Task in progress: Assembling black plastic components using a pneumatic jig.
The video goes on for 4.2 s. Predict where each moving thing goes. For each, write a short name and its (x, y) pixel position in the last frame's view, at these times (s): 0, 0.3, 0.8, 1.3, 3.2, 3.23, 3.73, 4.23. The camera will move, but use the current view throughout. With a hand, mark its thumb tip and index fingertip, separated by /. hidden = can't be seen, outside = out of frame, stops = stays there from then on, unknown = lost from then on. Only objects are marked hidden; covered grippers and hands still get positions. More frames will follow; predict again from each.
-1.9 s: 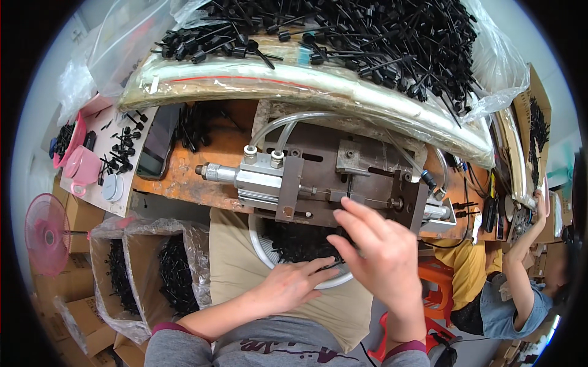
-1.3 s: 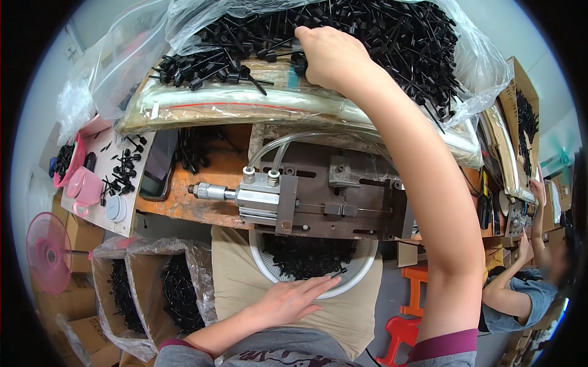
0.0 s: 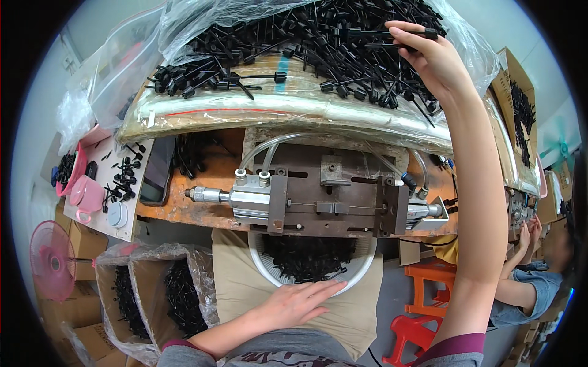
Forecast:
bunch of black plastic stems: (404, 39) (390, 104) (380, 250) (396, 256) (398, 264) (399, 264) (403, 259) (358, 262)
black plastic stem with cap: hidden hidden (328, 265) (327, 225) hidden hidden hidden hidden
black plastic stem with cap: hidden hidden hidden hidden (334, 217) (333, 212) (333, 203) (334, 216)
left hand: (329, 311)/(344, 283) (322, 284)/(320, 238) (318, 285)/(325, 259) (327, 270)/(336, 243) (332, 271)/(338, 252) (330, 265)/(336, 247) (327, 250)/(330, 236) (346, 294)/(352, 271)
right hand: (396, 30)/(388, 26) (404, 110)/(393, 97) (379, 250)/(371, 240) (410, 244)/(398, 238) (384, 258)/(410, 237) (390, 257)/(418, 235) (395, 260)/(430, 231) (348, 272)/(359, 249)

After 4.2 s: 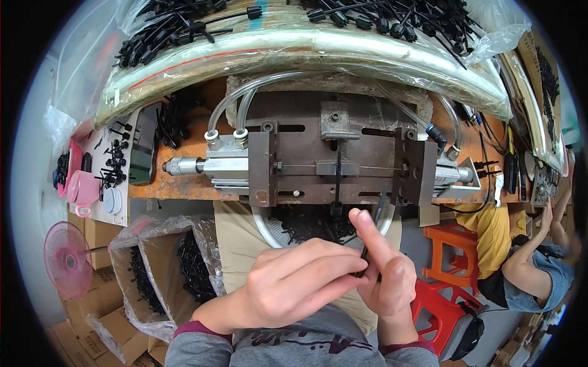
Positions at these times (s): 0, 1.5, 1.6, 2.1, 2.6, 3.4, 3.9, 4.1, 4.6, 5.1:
black plastic stem with cap: hidden (360, 258) (345, 211) (341, 162) (340, 159) (346, 255) hidden hidden hidden hidden
bunch of black plastic stems: hidden hidden hidden (320, 0) (309, 3) (421, 6) (417, 18) (392, 168) (380, 241) (420, 249)
left hand: (354, 281)/(360, 256) (359, 289)/(368, 254) (343, 267)/(353, 235) (334, 224)/(338, 207) (333, 217)/(336, 203) (344, 270)/(347, 242) (332, 247)/(335, 217) (307, 236)/(310, 194) (329, 287)/(341, 262) (335, 233)/(332, 215)
right hand: (357, 255)/(371, 229) (359, 323)/(367, 268) (399, 152)/(411, 129) (327, 12)/outside outside outside (440, 8)/(431, 8) (406, 131)/(393, 127) (379, 225)/(372, 222) (432, 240)/(427, 228)

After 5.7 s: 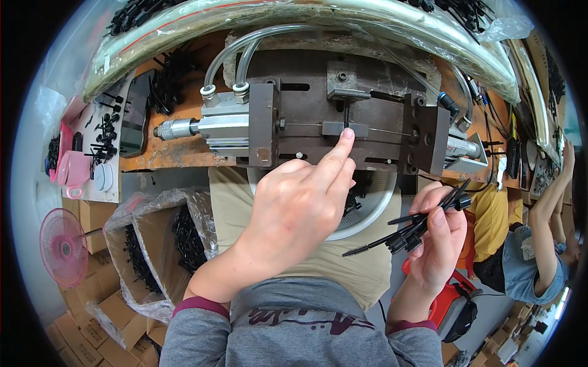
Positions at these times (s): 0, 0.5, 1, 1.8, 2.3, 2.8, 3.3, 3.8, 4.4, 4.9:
bunch of black plastic stems: (421, 224) (407, 218) (439, 217) (442, 199) (426, 205) (454, 210) (426, 233) hidden hidden hidden
black plastic stem with cap: (346, 121) (347, 153) hidden hidden hidden hidden hidden hidden hidden hidden
black plastic stem with cap: hidden hidden hidden hidden (389, 180) (347, 128) (348, 121) hidden hidden hidden
black plastic stem with cap: hidden hidden hidden hidden hidden hidden hidden (383, 195) (347, 120) (348, 121)
black plastic stem with cap: hidden hidden hidden hidden hidden hidden hidden (411, 157) (443, 170) (404, 191)
left hand: (342, 187)/(342, 168) (365, 263)/(387, 236) (337, 201)/(343, 177) (352, 206)/(360, 179) (352, 236)/(377, 210) (340, 191)/(346, 170) (343, 193)/(347, 168) (354, 251)/(371, 225) (338, 185)/(344, 167) (335, 187)/(343, 168)
right hand: (434, 211)/(424, 206) (403, 208)/(400, 202) (450, 216)/(445, 202) (453, 202)/(451, 190) (422, 204)/(420, 194) (448, 213)/(462, 207) (413, 210)/(425, 207) (390, 195)/(399, 180) (427, 204)/(451, 179) (386, 212)/(405, 192)

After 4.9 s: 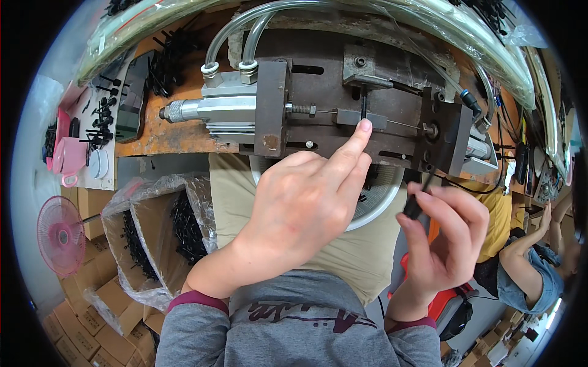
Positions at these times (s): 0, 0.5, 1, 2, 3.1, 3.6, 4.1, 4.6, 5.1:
black plastic stem with cap: (364, 110) (322, 247) (316, 225) hidden hidden hidden hidden hidden hidden
black plastic stem with cap: (421, 191) (362, 128) (361, 130) hidden hidden hidden hidden hidden hidden
black plastic stem with cap: hidden hidden hidden (358, 210) (370, 245) (371, 247) (374, 239) (359, 140) (360, 112)
left hand: (346, 181)/(356, 161) (316, 257)/(325, 241) (312, 234)/(317, 222) (333, 240)/(344, 213) (334, 285)/(345, 273) (334, 287)/(345, 274) (337, 282)/(350, 269) (343, 209)/(353, 188) (348, 180)/(356, 161)
right hand: (399, 212)/(423, 193) (364, 185)/(364, 169) (368, 187)/(373, 175) (380, 195)/(377, 191) (394, 219)/(378, 220) (393, 230)/(376, 227) (382, 231)/(372, 230) (369, 231)/(364, 213) (366, 233)/(362, 219)

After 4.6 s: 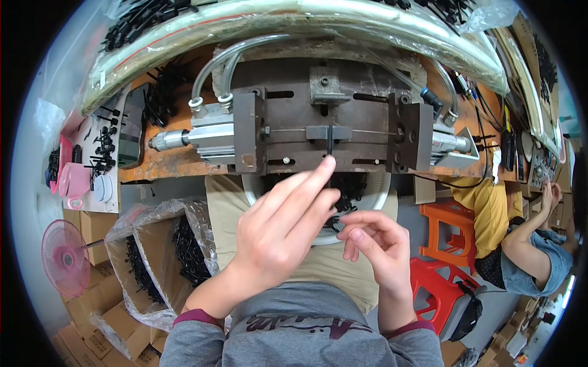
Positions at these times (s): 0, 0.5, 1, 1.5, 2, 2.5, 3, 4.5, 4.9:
black plastic stem with cap: (330, 151) (330, 126) (328, 125) (322, 250) (319, 247) hidden hidden hidden hidden
bunch of black plastic stems: hidden hidden hidden outside outside (413, 69) (391, 181) (421, 207) (409, 204)
black plastic stem with cap: hidden hidden hidden hidden hidden hidden (293, 194) (327, 127) (330, 144)
left hand: (323, 216)/(328, 195) (326, 189)/(330, 171) (326, 190)/(329, 174) (321, 260)/(324, 247) (319, 260)/(322, 243) (334, 230)/(321, 190) (311, 227)/(292, 190) (322, 192)/(326, 172) (350, 266)/(364, 235)
right hand: (351, 234)/(345, 218) (349, 237)/(345, 224) (378, 24)/(375, 4) outside outside (398, 51)/(394, 49) (382, 175)/(380, 155) (415, 205)/(419, 192) (408, 204)/(400, 192)

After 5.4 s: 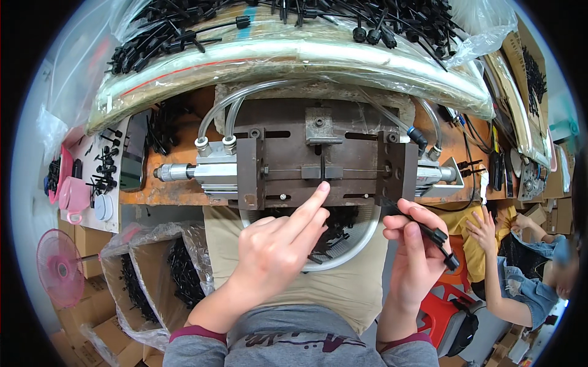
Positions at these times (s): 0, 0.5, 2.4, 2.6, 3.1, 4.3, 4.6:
bunch of black plastic stems: (424, 233) (396, 259) hidden hidden hidden hidden hidden
black plastic stem with cap: hidden hidden (326, 167) (326, 165) (324, 188) hidden hidden
black plastic stem with cap: hidden hidden (290, 287) (275, 270) (278, 250) (285, 249) (292, 244)
black plastic stem with cap: hidden hidden hidden hidden hidden (291, 60) (274, 134)
left hand: (315, 230)/(317, 216) (323, 225)/(322, 205) (321, 292)/(319, 263) (318, 290)/(318, 252) (279, 273)/(287, 218) (292, 282)/(291, 260) (295, 273)/(296, 256)
right hand: (411, 226)/(411, 208) (378, 239)/(392, 239) (314, 220)/(326, 210) (317, 219)/(327, 207) (315, 28)/(309, 18) (367, 3)/(364, 0) (363, 141)/(379, 135)

